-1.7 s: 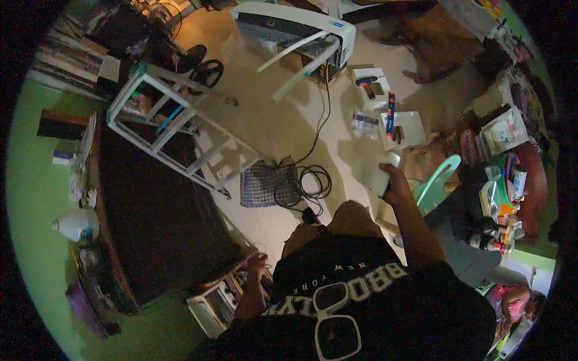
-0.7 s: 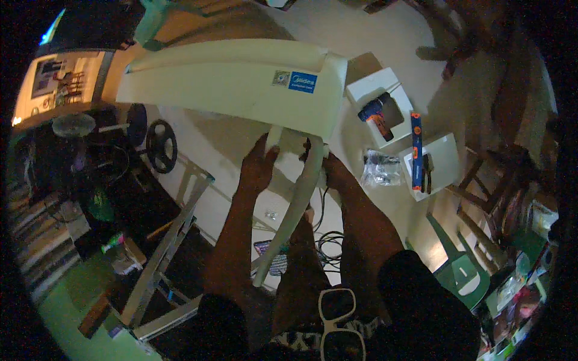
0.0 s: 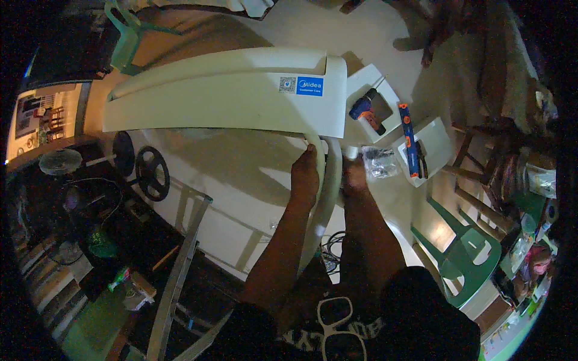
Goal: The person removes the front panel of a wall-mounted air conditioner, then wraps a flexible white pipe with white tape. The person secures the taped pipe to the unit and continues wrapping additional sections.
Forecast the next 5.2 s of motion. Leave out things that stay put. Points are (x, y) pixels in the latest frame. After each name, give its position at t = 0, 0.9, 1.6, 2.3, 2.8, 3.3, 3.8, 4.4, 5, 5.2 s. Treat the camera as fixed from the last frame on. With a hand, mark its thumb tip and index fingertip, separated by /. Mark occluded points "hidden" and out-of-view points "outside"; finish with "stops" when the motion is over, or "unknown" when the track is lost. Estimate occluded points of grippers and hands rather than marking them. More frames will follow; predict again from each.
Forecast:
roll of white tape: (350, 157) (347, 176) (351, 205) (425, 192) (347, 162) (342, 163) (310, 159) (329, 161) (345, 163) (349, 154)
left hand: (312, 147)/(320, 151) (307, 146)/(321, 149) (319, 148)/(325, 157) (332, 155)/(328, 152) (326, 157)/(313, 154) (328, 167)/(310, 155) (318, 163)/(307, 156) (308, 152)/(304, 149) (347, 162)/(304, 140) (341, 158)/(303, 138)
right hand: (336, 159)/(335, 152) (346, 165)/(336, 157) (338, 200)/(343, 170) (416, 184)/(416, 178) (347, 150)/(328, 143) (334, 159)/(334, 150) (324, 158)/(328, 154) (340, 146)/(322, 144) (341, 156)/(328, 152) (341, 151)/(334, 146)

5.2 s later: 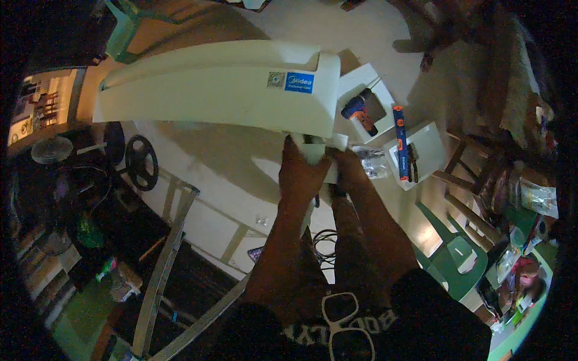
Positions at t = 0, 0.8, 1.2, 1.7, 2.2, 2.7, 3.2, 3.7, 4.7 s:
roll of white tape: (337, 155) (342, 149) (349, 162) (311, 157) (293, 148) (311, 167) (325, 182) (324, 179) (354, 155)
bundle of flexible white pipes: (310, 208) (311, 159) (316, 153) (304, 199) (311, 212) (308, 205) (301, 205) (317, 190) (292, 216)
left hand: (328, 160)/(289, 137) (327, 158)/(293, 144) (329, 147)/(304, 149) (320, 181)/(299, 153) (307, 162)/(301, 157) (301, 170)/(295, 167) (297, 168)/(297, 160) (307, 147)/(294, 141) (332, 135)/(308, 137)
right hand: (328, 152)/(322, 146) (336, 142)/(328, 139) (345, 145)/(342, 141) (299, 153)/(313, 139) (295, 166)/(302, 158) (326, 143)/(312, 145) (321, 174)/(318, 167) (321, 174)/(319, 166) (348, 146)/(345, 144)

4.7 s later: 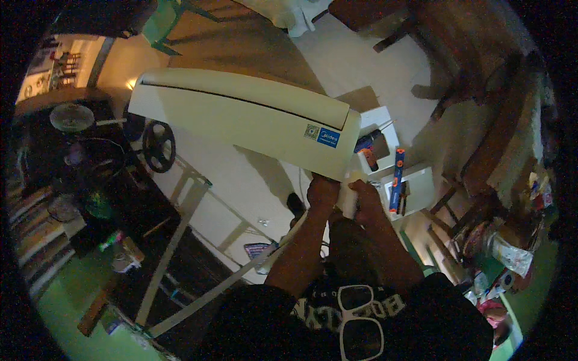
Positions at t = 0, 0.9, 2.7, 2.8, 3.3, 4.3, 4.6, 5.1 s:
roll of white tape: (352, 194) (312, 175) (345, 183) (342, 186) (348, 199) (317, 188) (328, 182) (322, 185)
bundle of flexible white pipes: (296, 229) (313, 228) (299, 228) (297, 228) (320, 218) (313, 227) (317, 220) (317, 220)
left hand: (339, 175)/(320, 170) (330, 189)/(323, 179) (340, 182)/(319, 168) (340, 179)/(318, 169) (338, 176)/(312, 166) (319, 193)/(312, 184) (317, 189)/(313, 183) (315, 192)/(306, 183)
right hand: (349, 186)/(348, 183) (305, 187)/(313, 183) (339, 182)/(331, 176) (338, 181)/(332, 174) (345, 196)/(346, 187) (314, 192)/(323, 183) (322, 180)/(334, 174) (316, 176)/(332, 171)

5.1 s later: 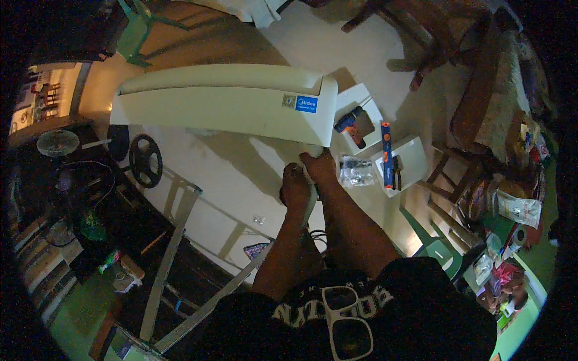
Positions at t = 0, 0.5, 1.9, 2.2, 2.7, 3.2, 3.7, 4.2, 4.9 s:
roll of white tape: (310, 164) hidden hidden (328, 177) (335, 176) (329, 170) (322, 175) (328, 171) (354, 154)
bundle of flexible white pipes: (311, 202) (314, 185) (310, 205) (312, 196) (307, 197) (303, 201) (302, 202) (308, 197) (292, 210)
left hand: (303, 173)/(293, 166) (325, 184)/(303, 164) (308, 170)/(298, 161) (314, 169)/(315, 170) (308, 168)/(310, 166) (304, 171)/(306, 164) (303, 170)/(306, 162) (308, 154)/(304, 151) (330, 146)/(309, 145)
right hand: (302, 155)/(317, 150) (325, 153)/(313, 153) (303, 167)/(313, 157) (324, 156)/(317, 156) (333, 159)/(326, 163) (328, 163)/(322, 159) (320, 156)/(312, 155) (327, 159)/(318, 157) (348, 147)/(345, 141)

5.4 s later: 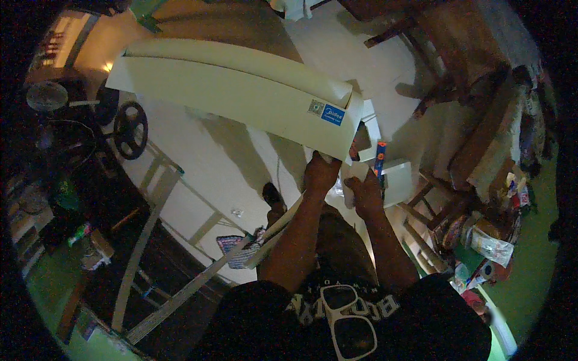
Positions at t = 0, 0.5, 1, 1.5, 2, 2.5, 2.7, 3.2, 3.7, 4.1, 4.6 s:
roll of white tape: (355, 183) (306, 158) (336, 186) (329, 191) (340, 189) (325, 180) (318, 179) (326, 180) (333, 182) (328, 181) (321, 191)
bundle of flexible white pipes: (291, 213) (284, 222) (287, 220) (303, 209) (310, 208) (283, 230) (284, 229) (305, 206) (306, 202) (302, 205) (306, 207)
left hand: (340, 156)/(321, 150) (324, 185)/(316, 165) (312, 177)/(308, 170) (324, 171)/(315, 158) (333, 179)/(312, 161) (330, 203)/(315, 176) (322, 192)/(312, 178) (307, 180)/(308, 174) (336, 162)/(334, 158) (328, 171)/(319, 163) (311, 210)/(304, 192)
right hand: (348, 181)/(353, 165) (301, 164)/(313, 149) (337, 172)/(332, 175) (333, 182)/(327, 178) (340, 176)/(339, 170) (319, 177)/(334, 168) (320, 176)/(331, 167) (344, 160)/(321, 155) (334, 176)/(325, 169) (328, 174)/(324, 170) (326, 178)/(320, 175)

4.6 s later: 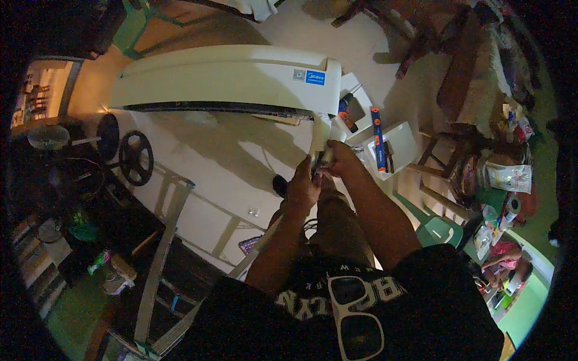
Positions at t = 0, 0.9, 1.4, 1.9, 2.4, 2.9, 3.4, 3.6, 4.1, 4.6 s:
roll of white tape: (326, 156) (338, 139) (314, 143) (322, 160) (329, 176) (316, 161) (321, 178) (323, 185) (333, 178) (309, 178)
bundle of flexible white pipes: (313, 170) (315, 176) (315, 172) (313, 178) (310, 176) (314, 183) (311, 187) (306, 186) (310, 182) (308, 190)
left hand: (319, 172)/(308, 155) (327, 159)/(318, 149) (328, 161)/(312, 143) (310, 161)/(307, 157) (319, 176)/(305, 164) (325, 177)/(308, 162) (312, 172)/(305, 169) (315, 180)/(309, 180) (323, 179)/(307, 180) (319, 186)/(303, 171)
right hand: (327, 142)/(322, 143) (331, 138)/(329, 133) (310, 154)/(321, 146) (333, 137)/(316, 142) (329, 161)/(326, 155) (308, 160)/(317, 138) (328, 150)/(309, 154) (326, 156)/(315, 157) (324, 177)/(325, 167) (304, 170)/(316, 151)

